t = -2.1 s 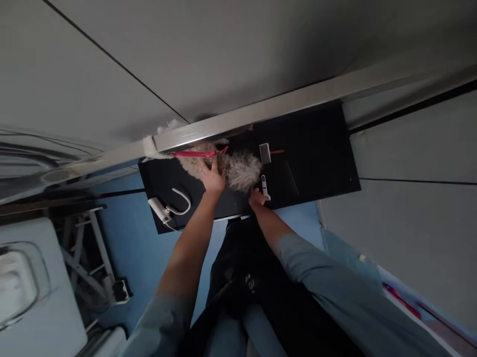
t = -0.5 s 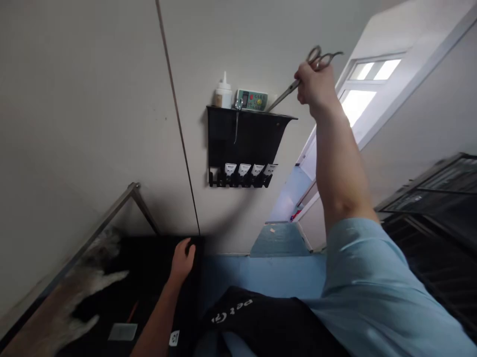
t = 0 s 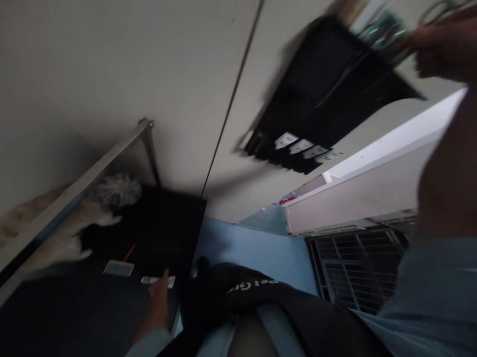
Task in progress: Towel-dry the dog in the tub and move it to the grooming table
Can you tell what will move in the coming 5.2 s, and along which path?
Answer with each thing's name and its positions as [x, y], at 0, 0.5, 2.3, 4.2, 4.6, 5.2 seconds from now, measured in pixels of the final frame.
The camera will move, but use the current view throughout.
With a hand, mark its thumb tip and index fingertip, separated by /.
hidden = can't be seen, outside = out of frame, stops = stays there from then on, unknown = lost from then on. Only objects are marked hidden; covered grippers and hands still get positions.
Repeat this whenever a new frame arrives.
slicker brush with orange handle: [121, 266] [121, 266] [129, 255] [240, 191] [245, 162] [241, 160]
small white nail clipper: [158, 282] [196, 259] hidden hidden hidden hidden
metal grooming comb: [168, 246] [168, 246] [168, 246] [265, 225] [257, 196] [250, 169]

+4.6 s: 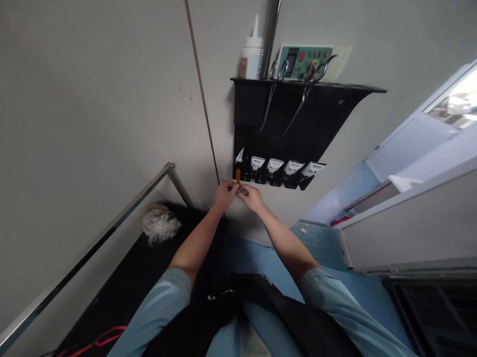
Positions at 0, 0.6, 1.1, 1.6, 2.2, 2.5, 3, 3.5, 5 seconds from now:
metal grooming comb: [249, 215] [249, 188] hidden hidden hidden hidden hidden hidden hidden
left hand: [236, 184]/[236, 184] [236, 184]/[232, 183] [244, 180]/[239, 167] stops
right hand: [238, 193]/[237, 187] [261, 192]/[266, 188] [306, 178]/[301, 176] [297, 180]/[283, 175] [279, 173]/[267, 170] [273, 174]/[263, 170] [264, 176]/[255, 171] [265, 174]/[256, 168] unknown

